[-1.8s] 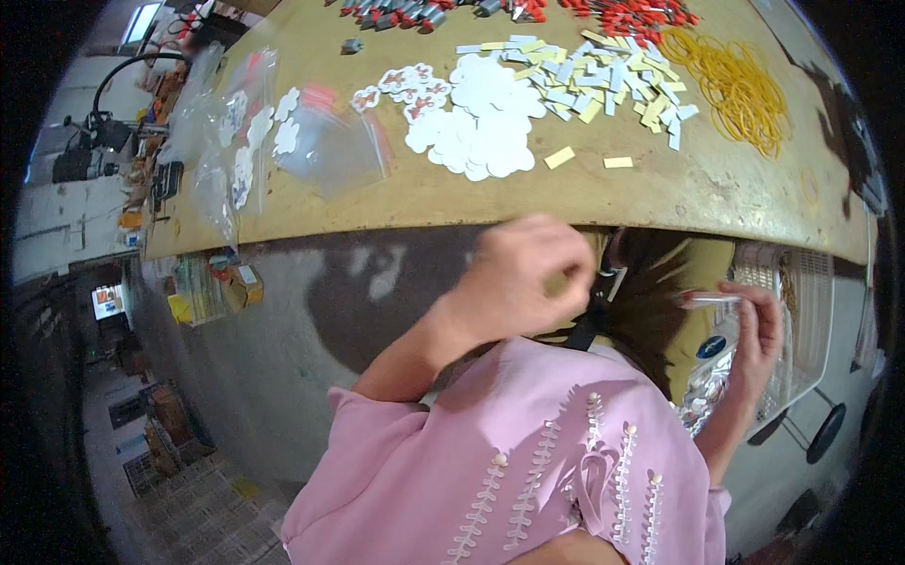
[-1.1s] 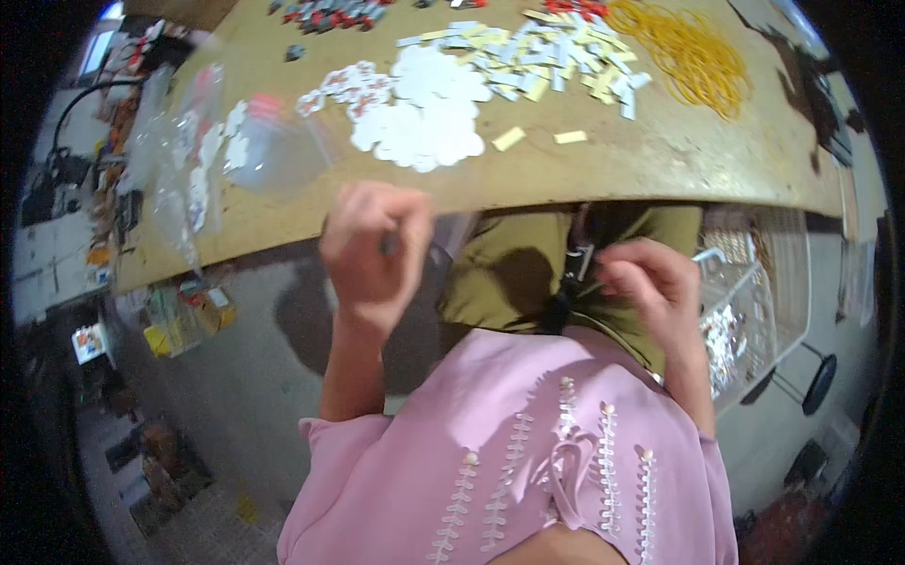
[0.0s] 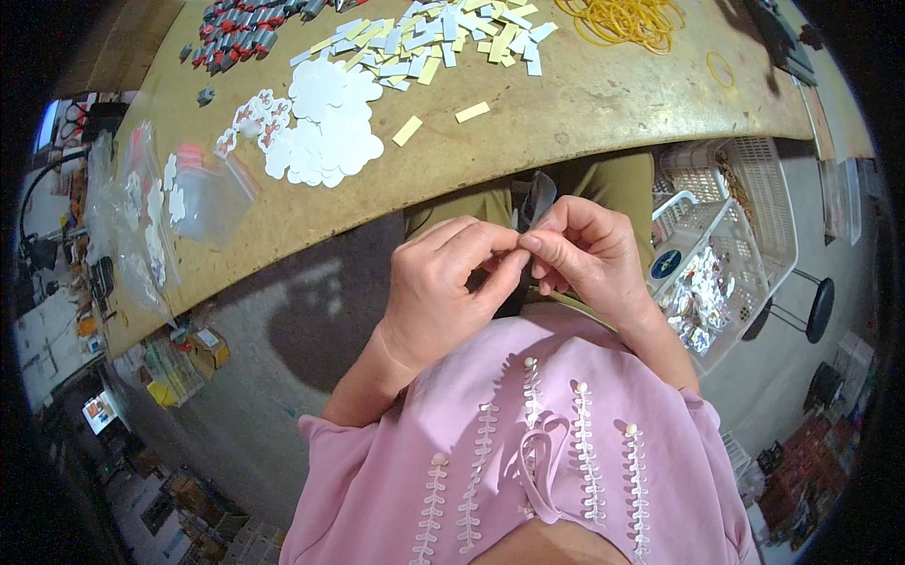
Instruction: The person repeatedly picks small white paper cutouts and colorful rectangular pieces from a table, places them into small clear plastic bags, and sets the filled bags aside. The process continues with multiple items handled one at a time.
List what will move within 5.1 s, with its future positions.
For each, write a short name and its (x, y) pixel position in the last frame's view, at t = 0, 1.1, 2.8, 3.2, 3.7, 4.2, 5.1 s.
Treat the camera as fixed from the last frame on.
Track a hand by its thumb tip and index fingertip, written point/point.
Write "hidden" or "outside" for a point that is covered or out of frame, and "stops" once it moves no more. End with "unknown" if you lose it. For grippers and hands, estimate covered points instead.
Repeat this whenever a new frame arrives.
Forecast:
small clear zip bag: (534, 205) (490, 282) (485, 298) (476, 292) (474, 300) (500, 267) (495, 261)
large white paper cutout: hidden hidden (482, 266) (475, 287) hidden hidden hidden
left hand: (515, 253)/(506, 246) (368, 176)/(345, 145) (463, 278)/(467, 264) (480, 288)/(479, 252) (457, 269)/(449, 250) (320, 186)/(303, 156) (314, 180)/(307, 173)
right hand: (523, 233)/(534, 250) (541, 292)/(525, 277) (507, 294)/(492, 276) (508, 280)/(494, 272) (521, 286)/(512, 276) (529, 275)/(523, 263) (527, 272)/(520, 257)

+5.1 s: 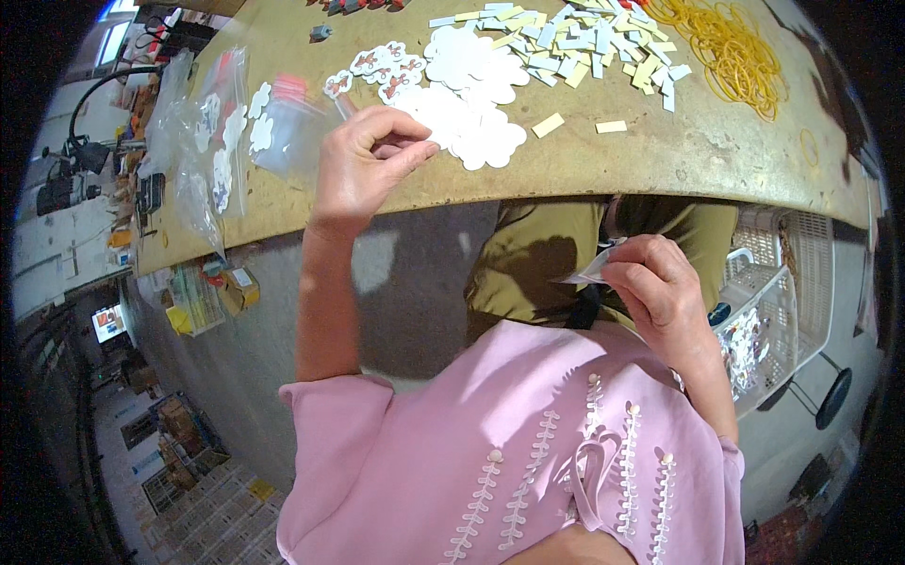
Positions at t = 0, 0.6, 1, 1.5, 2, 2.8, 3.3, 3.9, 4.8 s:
small clear zip bag: (588, 270) (585, 274) (582, 272) (584, 270) (589, 256) (593, 254) (603, 250) (634, 246) (613, 243)
left hand: (427, 145)/(421, 136) (433, 149)/(432, 119) (430, 140)/(432, 119) (429, 140)/(433, 127) (392, 137)/(395, 128) (539, 174)/(535, 159) (584, 139)/(579, 122) (618, 243)/(627, 236) (525, 157)/(528, 139)
right hand: (614, 288)/(613, 272) (606, 287)/(607, 276) (603, 287)/(603, 275) (605, 286)/(605, 272) (613, 284)/(610, 262) (602, 289)/(606, 266) (619, 286)/(620, 262) (622, 272)/(631, 252) (626, 278)/(623, 247)

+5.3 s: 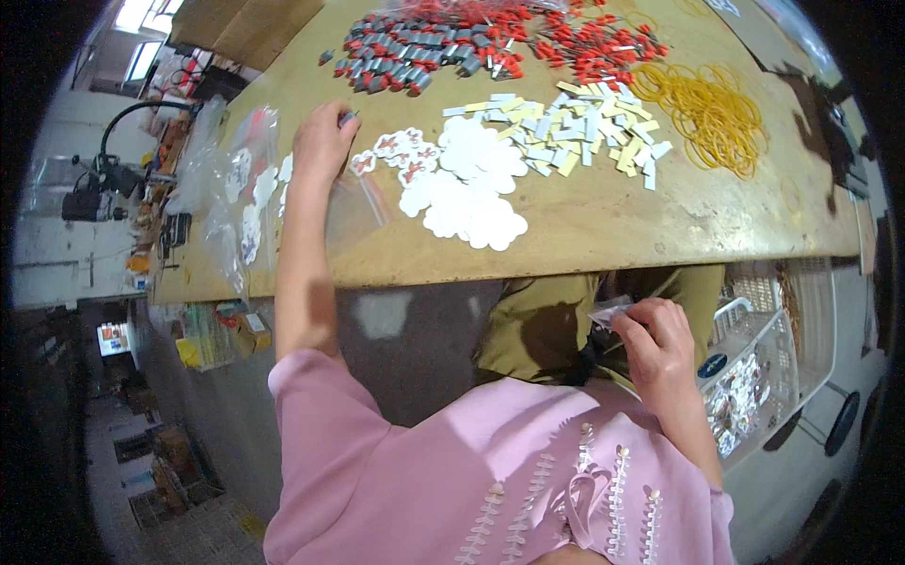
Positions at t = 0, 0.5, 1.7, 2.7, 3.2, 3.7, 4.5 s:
small clear zip bag: (609, 315) (605, 299) (624, 288) (648, 310) (640, 309) (652, 314) (622, 320)
small grey and red motor: (346, 119) (602, 299) hidden hidden hidden hidden hidden
yellow rubber band: hidden hidden hidden (647, 84) (633, 62) (695, 283) (615, 319)
left hand: (354, 121)/(351, 108) (575, 300)/(604, 279) (620, 254)/(628, 245) (638, 76)/(634, 72) (624, 48)/(624, 42) (665, 290)/(676, 278) (593, 340)/(603, 322)
right hand: (622, 344)/(620, 319) (603, 330)/(604, 304) (631, 323)/(635, 303) (651, 337)/(655, 320) (651, 331)/(652, 318) (651, 328)/(653, 312) (629, 342)/(630, 324)

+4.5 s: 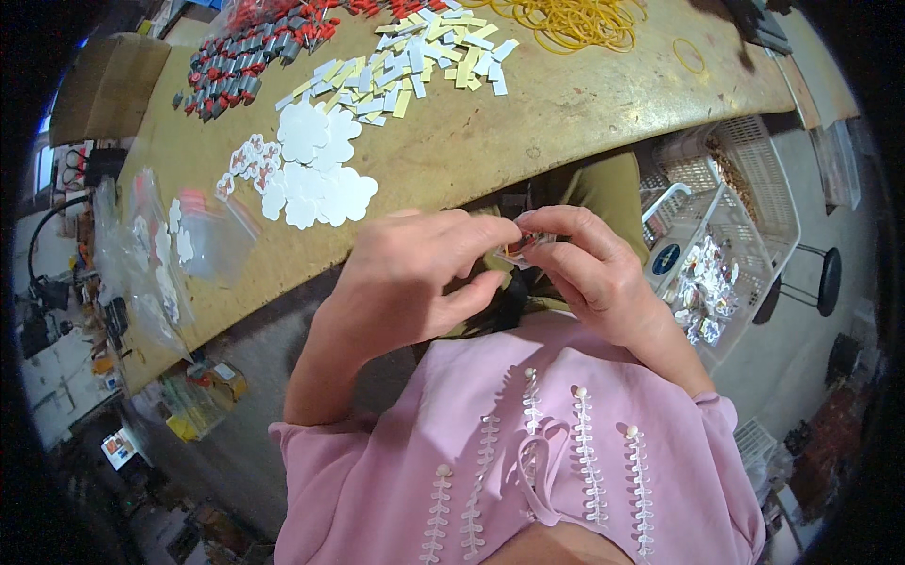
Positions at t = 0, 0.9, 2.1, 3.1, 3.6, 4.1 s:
small clear zip bag: (520, 249) (531, 247) (537, 238) (520, 250) (531, 250) (535, 249)
yellow rubber band: (512, 250) (523, 241) hidden hidden (532, 254) (541, 253)
left hand: (494, 281)/(498, 258) (499, 252)/(501, 242) (506, 244)/(508, 235) (526, 255)/(523, 246) (507, 249)/(503, 248) (505, 254)/(498, 251)
right hand: (540, 269)/(531, 250) (547, 254)/(539, 232) (555, 249)/(550, 234) (539, 266)/(535, 249) (557, 235)/(551, 229) (560, 235)/(556, 233)

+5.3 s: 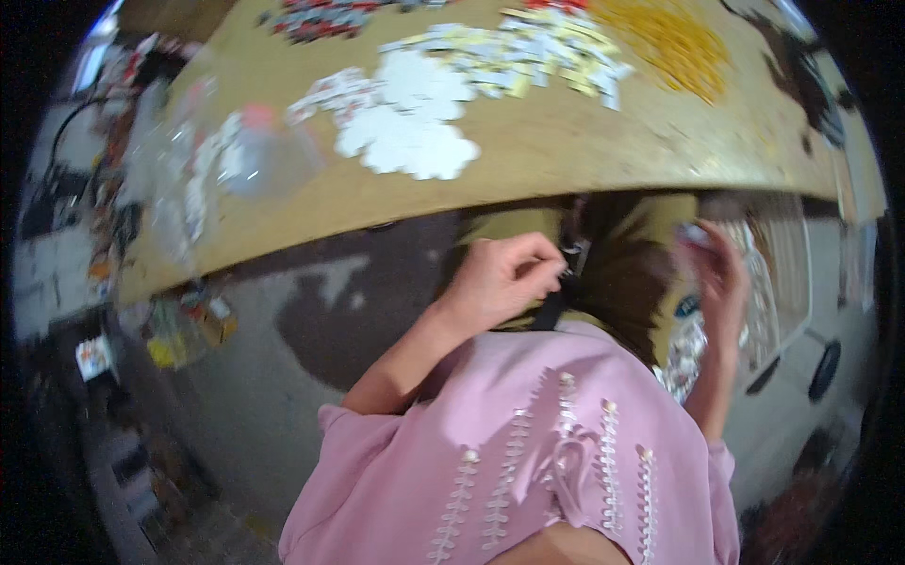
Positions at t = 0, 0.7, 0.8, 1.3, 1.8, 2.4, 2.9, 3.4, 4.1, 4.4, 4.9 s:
small clear zip bag: hidden (286, 159) (284, 158) (531, 272) (571, 270) (590, 233) (579, 239) (538, 282) (542, 255) (556, 255) (545, 277)
large white paper cutout: hidden hidden hidden hidden hidden (449, 152) (449, 152) (453, 151) (530, 263) (540, 254) (542, 274)
left hand: (554, 264)/(553, 268) (298, 158)/(289, 166) (285, 160)/(280, 166) (509, 257)/(506, 258) (555, 265)/(548, 254) (568, 259)/(565, 258) (563, 285)/(561, 276) (466, 205)/(445, 136) (496, 253)/(501, 240) (524, 261)/(532, 244) (515, 285)/(522, 275)
right hand: (693, 253)/(695, 224) (738, 298)/(740, 297) (731, 272)/(729, 272) (548, 276)/(544, 268) (577, 276)/(579, 289) (581, 257)/(594, 280) (603, 252)/(603, 257) (585, 311)/(563, 286) (574, 284)/(567, 265) (569, 285)/(565, 263) (549, 306)/(539, 288)

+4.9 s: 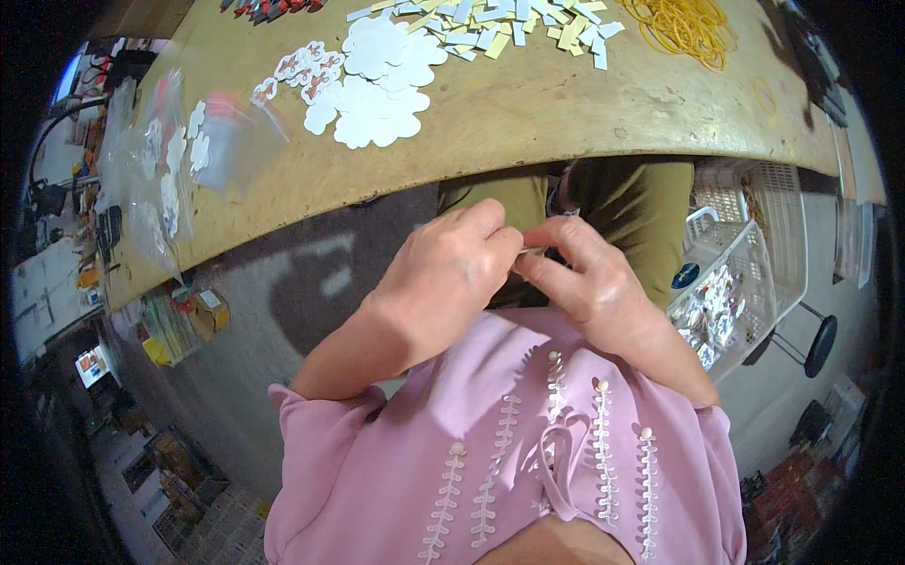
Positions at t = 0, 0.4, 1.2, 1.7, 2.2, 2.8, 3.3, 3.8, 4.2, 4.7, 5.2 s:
small clear zip bag: (532, 251) (543, 241) (546, 247) (531, 235) (533, 240) (527, 217) (554, 220) (552, 217) (578, 208) (578, 213) (595, 207)
large white paper cutout: (529, 250) (536, 244) hidden hidden hidden (520, 197) hidden hidden hidden hidden hidden
small printed paper cutout: hidden hidden (321, 119) (321, 119) (324, 111) (549, 242) hidden hidden hidden hidden hidden
small grey and red motor: hidden hidden hidden hidden hidden hidden hidden (357, 4) (569, 203) (582, 206) hidden
left hand: (500, 261)/(508, 250) (507, 251)/(510, 244) (526, 268)/(544, 230) (527, 279)/(520, 261) (324, 125)/(314, 116) (511, 249)/(524, 234) (441, 107)/(442, 79) (363, 12)/(349, 2) (545, 204)/(567, 182) outside outside
right hand: (538, 282)/(527, 264) (551, 272)/(540, 252) (566, 260)/(552, 250) (558, 267)/(543, 257) (570, 255)/(561, 245) (550, 275)/(547, 245) (578, 252)/(572, 231) (582, 249)/(574, 226) (571, 241)/(567, 218) (597, 249)/(589, 229) (609, 251)/(617, 229)

